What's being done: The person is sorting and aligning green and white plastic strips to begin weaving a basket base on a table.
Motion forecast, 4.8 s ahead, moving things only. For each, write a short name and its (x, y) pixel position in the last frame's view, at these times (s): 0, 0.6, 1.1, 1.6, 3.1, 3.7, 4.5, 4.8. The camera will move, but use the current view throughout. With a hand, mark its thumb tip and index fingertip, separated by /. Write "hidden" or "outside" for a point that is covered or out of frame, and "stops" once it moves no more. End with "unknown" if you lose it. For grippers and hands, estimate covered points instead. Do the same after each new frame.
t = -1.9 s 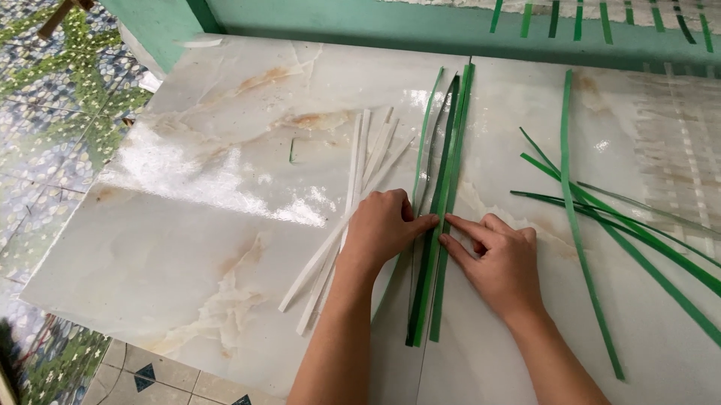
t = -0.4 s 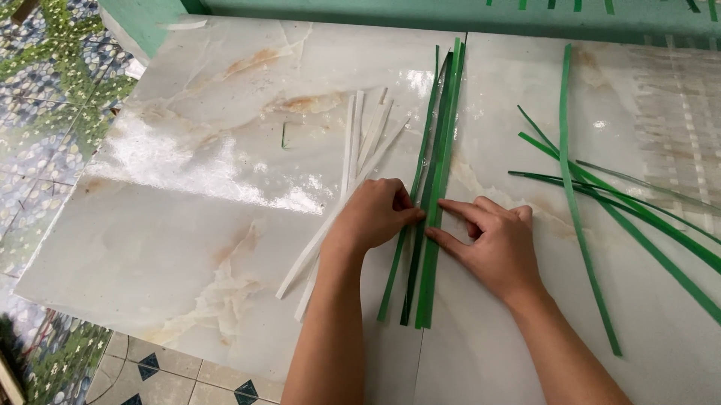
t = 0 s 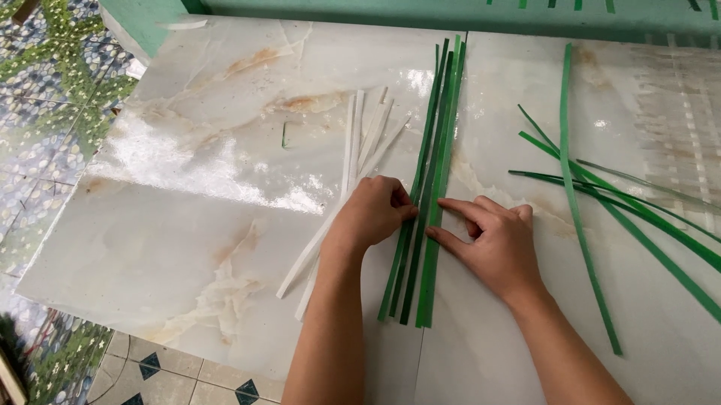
long green plastic strip: (571, 202) (571, 202) (571, 202) (571, 202) (584, 196) (492, 194) (458, 186) (459, 185)
left hand: (415, 211)/(406, 211) (403, 192)/(400, 206) (418, 195)/(402, 207) (427, 207)/(403, 209) (449, 221)/(404, 212) (447, 215)/(401, 213) (444, 217)/(433, 199) (444, 217)/(438, 199)
right hand: (429, 230)/(441, 205) (428, 230)/(440, 205) (427, 231)/(436, 205) (428, 233)/(436, 207) (587, 211)/(595, 189) (485, 222)/(478, 209) (454, 217)/(457, 200) (459, 231)/(452, 211)

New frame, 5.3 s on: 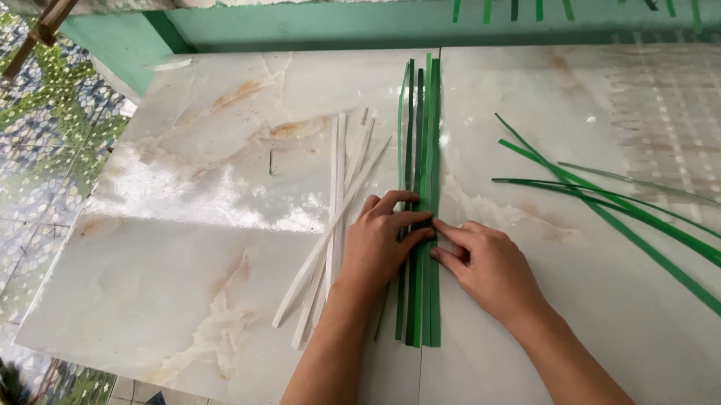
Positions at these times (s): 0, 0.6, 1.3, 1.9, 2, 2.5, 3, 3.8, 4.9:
long green plastic strip: (435, 202) (435, 211) (436, 210) (439, 210) (438, 209) (435, 204) (458, 196) (458, 196) (462, 192)
loose bunch of green plastic strips: (611, 205) (611, 205) (654, 214) (681, 233) (679, 232) (656, 215) (665, 234) (637, 205) (637, 205)
left hand: (428, 232)/(429, 216) (432, 233)/(429, 216) (435, 234)/(432, 216) (437, 235)/(434, 217) (437, 234)/(435, 217) (432, 228)/(434, 212) (424, 219)/(426, 196) (508, 140)/(484, 111) (417, 173)/(404, 156)
right hand: (437, 250)/(431, 227) (441, 257)/(440, 232) (628, 204)/(622, 201) (644, 228)/(637, 209) (649, 227)/(637, 215) (641, 218)/(646, 209) (640, 209)/(632, 209) (693, 117)/(651, 93) (460, 183)/(469, 186)

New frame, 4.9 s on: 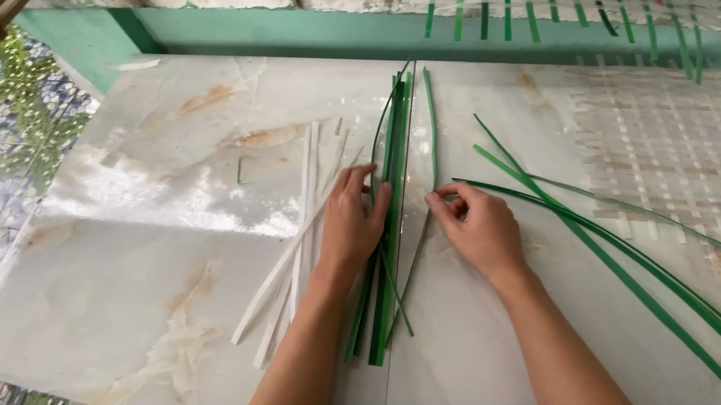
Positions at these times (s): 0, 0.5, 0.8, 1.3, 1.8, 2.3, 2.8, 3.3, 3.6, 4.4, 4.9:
bunch of green plastic strips: (389, 214) (393, 145) (391, 214) (385, 215) (390, 212) (393, 213) (392, 214) (391, 215) (393, 216) (394, 216) (411, 219)
loose bunch of green plastic strips: (586, 225) (586, 225) (586, 225) (586, 225) (586, 225) (586, 225) (586, 225) (586, 225) (586, 225) (603, 232) (587, 225)
left hand: (387, 184)/(374, 167) (474, 197)/(474, 160) (392, 182)/(371, 155) (403, 196)/(371, 167) (408, 192)/(374, 162) (403, 207)/(388, 189) (398, 209)/(390, 198) (413, 207)/(390, 205) (410, 218)/(391, 227) (403, 200)/(390, 214) (433, 221)/(398, 178)
right hand: (429, 195)/(439, 197) (667, 193)/(653, 172) (470, 200)/(479, 180) (433, 213)/(443, 199) (551, 189)/(531, 177) (424, 220)/(442, 200) (416, 229)/(428, 196) (418, 232)/(423, 206) (420, 228)/(424, 212) (522, 195)/(515, 183) (499, 212)/(538, 178)

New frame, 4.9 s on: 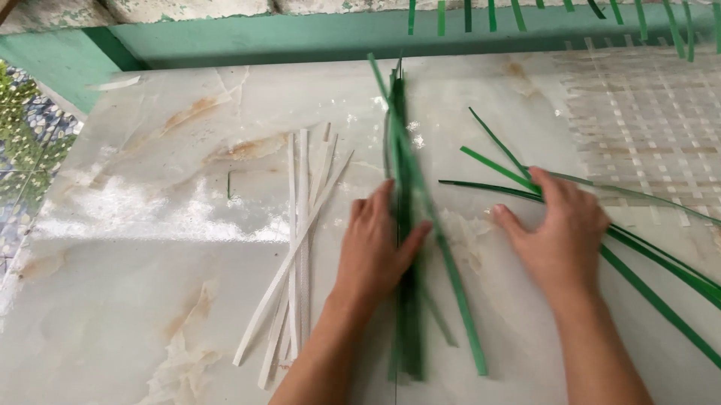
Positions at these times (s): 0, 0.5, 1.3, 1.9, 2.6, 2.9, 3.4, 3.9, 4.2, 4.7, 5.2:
bunch of green plastic strips: (406, 225) (446, 224) (448, 238) (443, 242) (419, 233) (412, 218) (459, 218) (549, 223) (563, 221) stops
loose bunch of green plastic strips: (586, 219) (644, 244) (669, 266) (620, 293) (644, 306) (676, 245) (616, 214) (630, 208) (621, 197) stops
curved green plastic strip: hidden hidden hidden hidden hidden hidden hidden hidden (584, 206) (616, 229) (442, 247)
left hand: (428, 225)/(389, 183) (434, 211)/(424, 184) (439, 228)/(424, 190) (437, 229)/(420, 189) (402, 234)/(402, 217) (401, 236)/(400, 224) (472, 208)/(446, 208) (523, 238)/(512, 193) (457, 218)/(461, 197) (461, 278)/(511, 350) outside/(672, 404)
right hand: (495, 210)/(533, 172) (426, 242)/(433, 200) (720, 249)/(711, 248) (572, 300)/(595, 273) (627, 315)/(627, 297) (653, 260)/(658, 235) (601, 219)/(604, 220) (530, 240)/(548, 213) (579, 226)/(578, 226) (641, 276)/(635, 270) (441, 252)/(446, 255)

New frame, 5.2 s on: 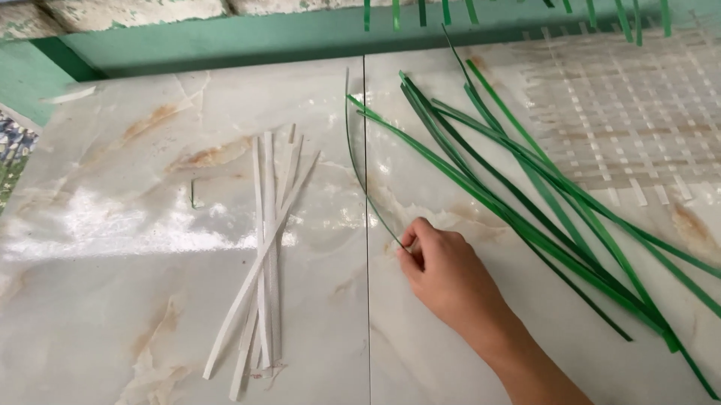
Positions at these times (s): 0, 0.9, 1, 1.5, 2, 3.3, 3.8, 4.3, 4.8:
curved green plastic strip: (403, 247) (351, 239) (351, 239) (351, 239) (351, 239) (351, 190) (368, 232) (416, 209) (452, 165)
bunch of white plastic strips: (266, 250) (259, 236) (264, 232) (252, 239) (259, 244) (250, 262) stops
translucent white plastic strip: hidden hidden hidden (346, 176) (435, 197) (350, 256) (422, 187) (530, 179) (471, 174)
left hand: outside/(590, 402) (271, 216)/(267, 209) (264, 210)/(269, 208) (340, 147)/(335, 143) (299, 225)/(281, 254) (350, 183)/(362, 192) (363, 218)/(357, 197) (409, 216)/(408, 195) (356, 221)/(370, 202)
right hand: (403, 253)/(409, 255) (429, 232)/(431, 212) (407, 237)/(408, 218) (369, 228)/(357, 253) (440, 189)/(420, 190) (371, 269)/(376, 280) (434, 224)/(425, 213) (529, 201)/(519, 183) (465, 200)/(462, 191)

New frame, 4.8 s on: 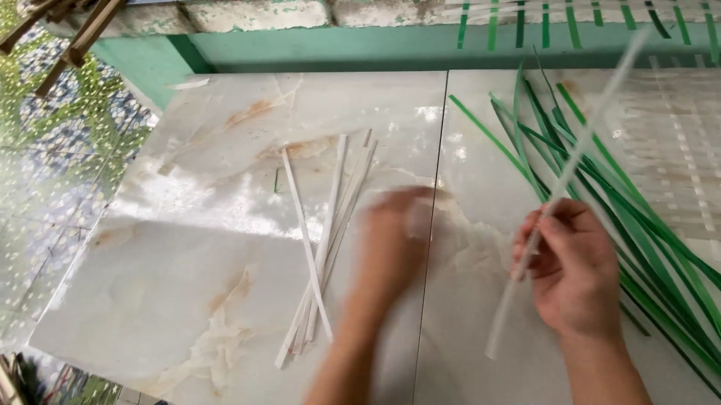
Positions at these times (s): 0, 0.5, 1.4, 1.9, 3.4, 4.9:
bunch of white plastic strips: (321, 250) (321, 250) (350, 229) (408, 238) (407, 248) (407, 248)
translucent white plastic strip: (558, 197) (503, 211) (496, 213) (462, 234) (594, 185) (449, 277)
translucent white plastic strip: hidden hidden hidden hidden (570, 209) (516, 209)
small green plastic scrap: (276, 180) (265, 193) (174, 104) stops
left hand: (428, 226)/(444, 210) (272, 187)/(277, 187) (341, 224)/(330, 187) (413, 218)/(403, 208) (433, 230)/(431, 236) (432, 211)/(437, 217)
right hand: (547, 222)/(544, 213) (498, 227)/(498, 226) (493, 226)/(492, 223) (467, 240)/(467, 221) (574, 205)/(555, 206) (455, 302)/(457, 296)

